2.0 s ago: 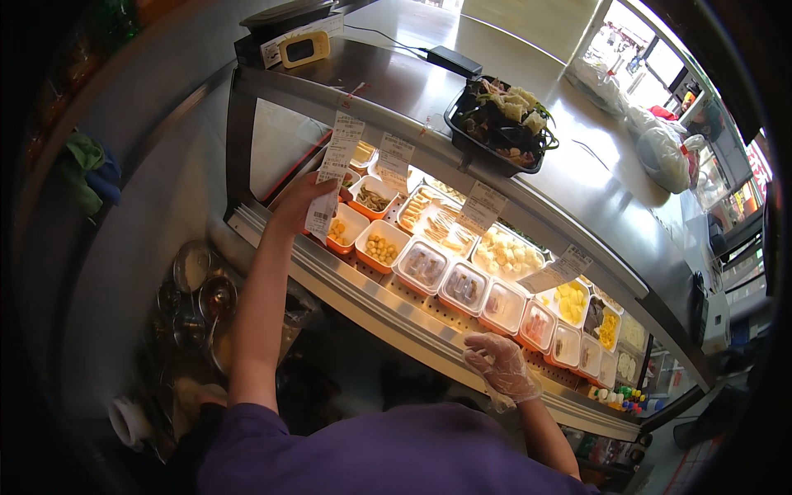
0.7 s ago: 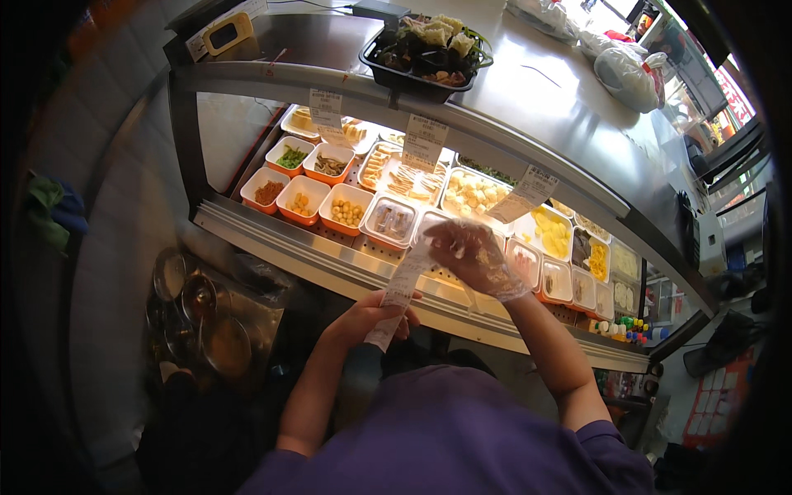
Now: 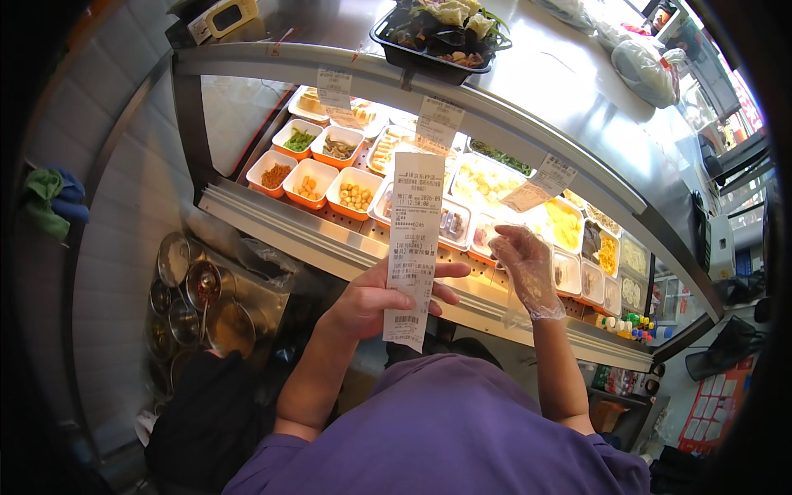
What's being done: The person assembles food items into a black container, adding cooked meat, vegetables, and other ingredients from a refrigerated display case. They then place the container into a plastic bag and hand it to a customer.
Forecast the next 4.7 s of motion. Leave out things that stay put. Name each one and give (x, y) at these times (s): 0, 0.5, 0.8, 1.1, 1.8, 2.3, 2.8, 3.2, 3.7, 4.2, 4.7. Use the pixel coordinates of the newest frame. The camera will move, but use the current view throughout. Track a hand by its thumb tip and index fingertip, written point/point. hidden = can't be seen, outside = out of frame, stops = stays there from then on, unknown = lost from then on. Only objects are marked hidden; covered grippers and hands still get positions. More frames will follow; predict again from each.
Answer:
long paper order receipt: (413, 249) (412, 242) (408, 238) (404, 233) (401, 227) (398, 223) (354, 173) (364, 146) (368, 122) (368, 122) hidden
left hand: (408, 306)/(444, 247) (406, 300)/(444, 245) (404, 295)/(441, 241) (401, 291)/(437, 238) (398, 286)/(434, 234) (394, 284)/(430, 228) (349, 185)/(367, 184) (359, 152)/(372, 161) (359, 208)/(356, 208) (367, 236)/(363, 235) (359, 311)/(360, 310)
right hand: (496, 244)/(497, 233) (489, 244)/(490, 232) (487, 244)/(488, 233) (486, 244)/(486, 231) (484, 244)/(486, 230) (483, 244)/(486, 231) (481, 245)/(484, 233) (480, 246)/(481, 231) (467, 259)/(469, 246) (401, 267)/(402, 257) (351, 281)/(345, 273)

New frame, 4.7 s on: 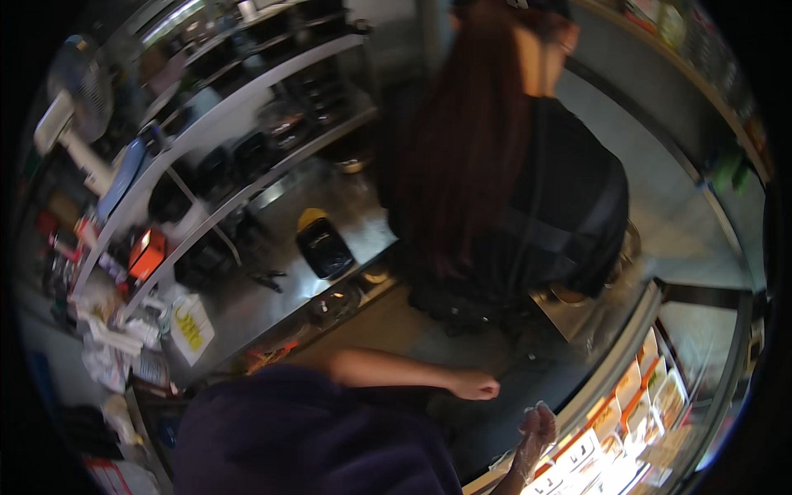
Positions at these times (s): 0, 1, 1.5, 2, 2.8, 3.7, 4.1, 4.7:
black container of cooked meat: hidden (328, 126) (363, 181) (328, 231) (279, 334) (204, 362) (212, 362) (217, 363)
clear plastic container lid: hidden (307, 121) (328, 174) (306, 222) (252, 329) (181, 358) (188, 358) (174, 352)
left hand: (491, 399)/(489, 398) (274, 186)/(282, 191) (225, 186)/(236, 190) (291, 205)/(321, 199) (246, 297)/(261, 292) (186, 339)/(194, 333) (194, 339)/(203, 336) (188, 337)/(198, 333)
right hand: (533, 412)/(540, 407) (319, 123)/(324, 124) (348, 219)/(353, 200) (315, 278)/(319, 275) (239, 294)/(231, 280) (162, 335)/(157, 327) (166, 330)/(166, 321) (172, 328)/(179, 327)

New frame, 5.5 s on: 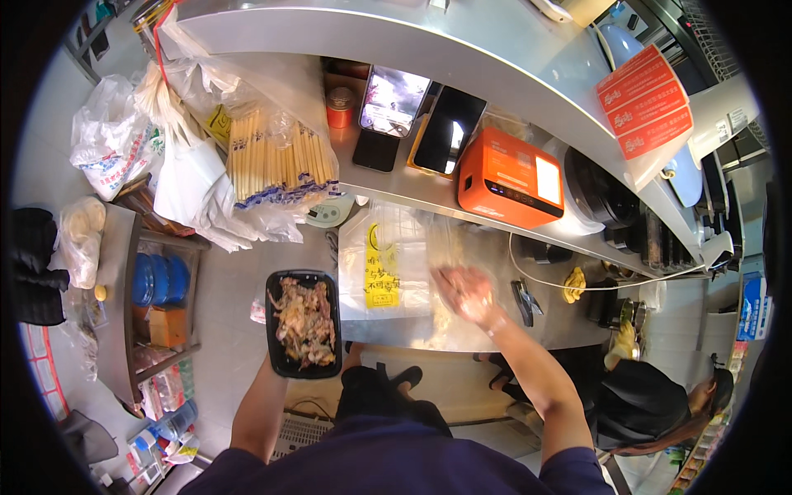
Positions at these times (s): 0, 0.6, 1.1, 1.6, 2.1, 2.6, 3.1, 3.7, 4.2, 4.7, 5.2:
black container of cooked meat: (303, 324) (422, 347) (547, 483) outside hidden hidden hidden hidden outside stops
left hand: (283, 293)/(316, 286) (430, 313)/(463, 327) (590, 489)/outside unknown
right hand: (449, 287)/(438, 270) (468, 301)/(477, 292) outside unknown

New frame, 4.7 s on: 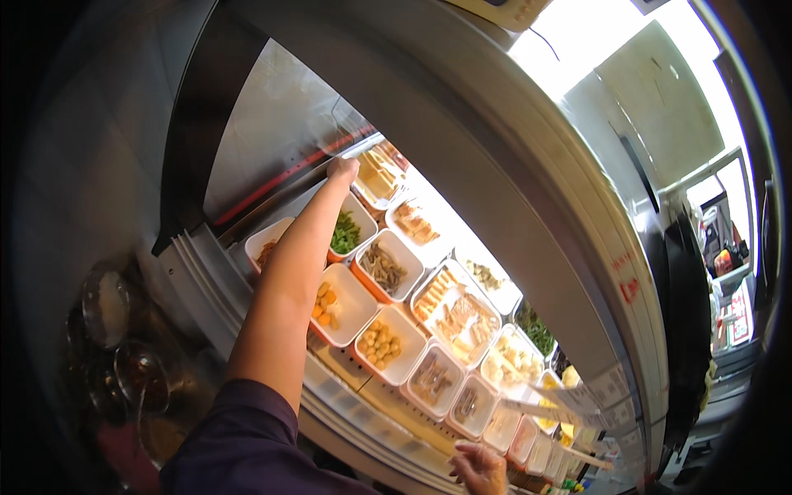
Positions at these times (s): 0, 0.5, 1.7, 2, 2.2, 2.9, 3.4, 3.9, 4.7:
white tray of tofu skin with plastic wrap: (376, 174) (388, 159) outside hidden outside (669, 431) stops
left hand: (356, 164)/(351, 168) (355, 142)/(348, 159) unknown
right hand: (456, 460)/(455, 451) (445, 435)/(442, 428) unknown

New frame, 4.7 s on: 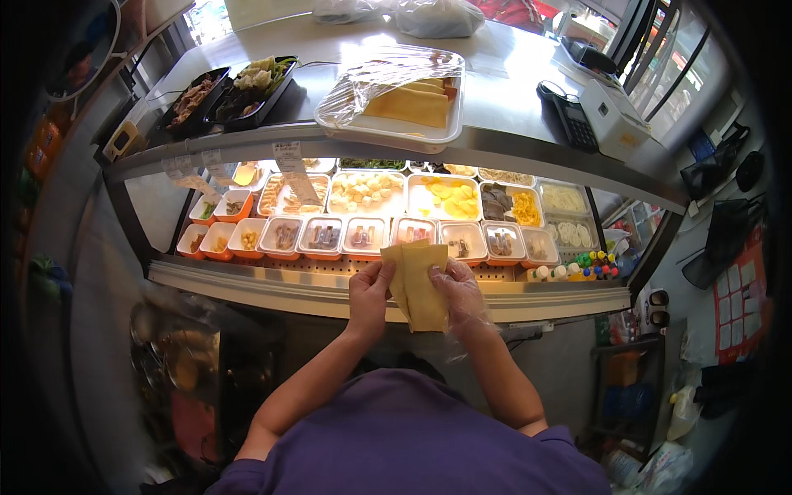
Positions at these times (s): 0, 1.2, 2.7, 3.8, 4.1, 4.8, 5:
folded yellow tofu skin sheets: (417, 285) (411, 263) (397, 259) (395, 262) (389, 279) (351, 266) (291, 234)
left hand: (391, 264)/(401, 259) (398, 267)/(406, 262) (393, 256)/(394, 251) (371, 252)/(377, 248) (352, 246)/(373, 245) (347, 250)/(348, 238) (254, 190)/(259, 188)
right hand: (431, 268)/(422, 262) (411, 276)/(413, 266) (392, 266)/(402, 255) (422, 249)/(413, 238) (422, 238)/(412, 239) (360, 246)/(366, 242) (350, 204)/(358, 199)

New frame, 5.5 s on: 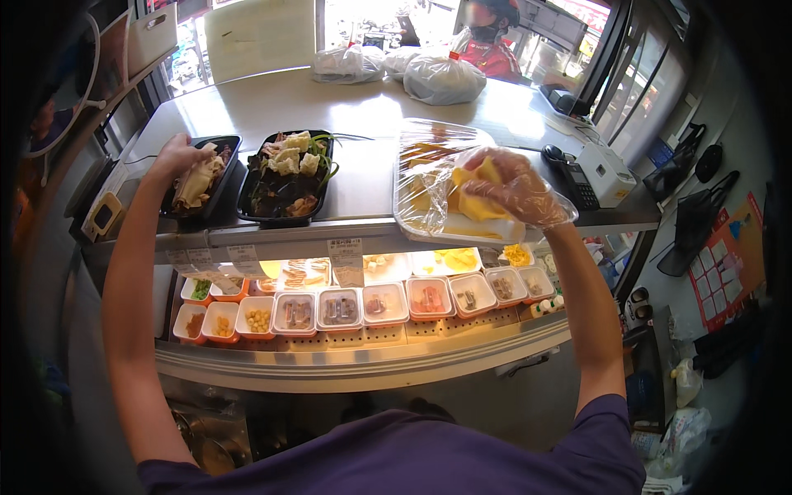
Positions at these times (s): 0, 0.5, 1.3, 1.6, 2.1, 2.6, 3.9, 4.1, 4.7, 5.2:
black container of vegetables and tofu: (288, 177) (288, 177) (288, 177) (289, 181) (265, 192) (174, 422) outside (199, 479) outside outside
yellow tofu skin piece: (480, 192) (466, 215) (466, 215) (466, 215) (466, 215) (466, 215) hidden hidden hidden hidden
left hand: (206, 151)/(188, 141) (345, 212)/(339, 203) (236, 279)/(234, 278) (243, 200)/(247, 209) (225, 221)/(231, 221) (203, 484)/(189, 465) outside/(209, 488) (229, 479)/(217, 479) outside outside
right hand: (474, 183)/(478, 167) (466, 192)/(460, 168) (553, 249)/(553, 229) (547, 261)/(548, 251) (442, 339)/(442, 334) (321, 355)/(302, 311) (339, 385)/(317, 369) (343, 391)/(318, 380) (401, 463)/(377, 469) (413, 486)/(394, 480)

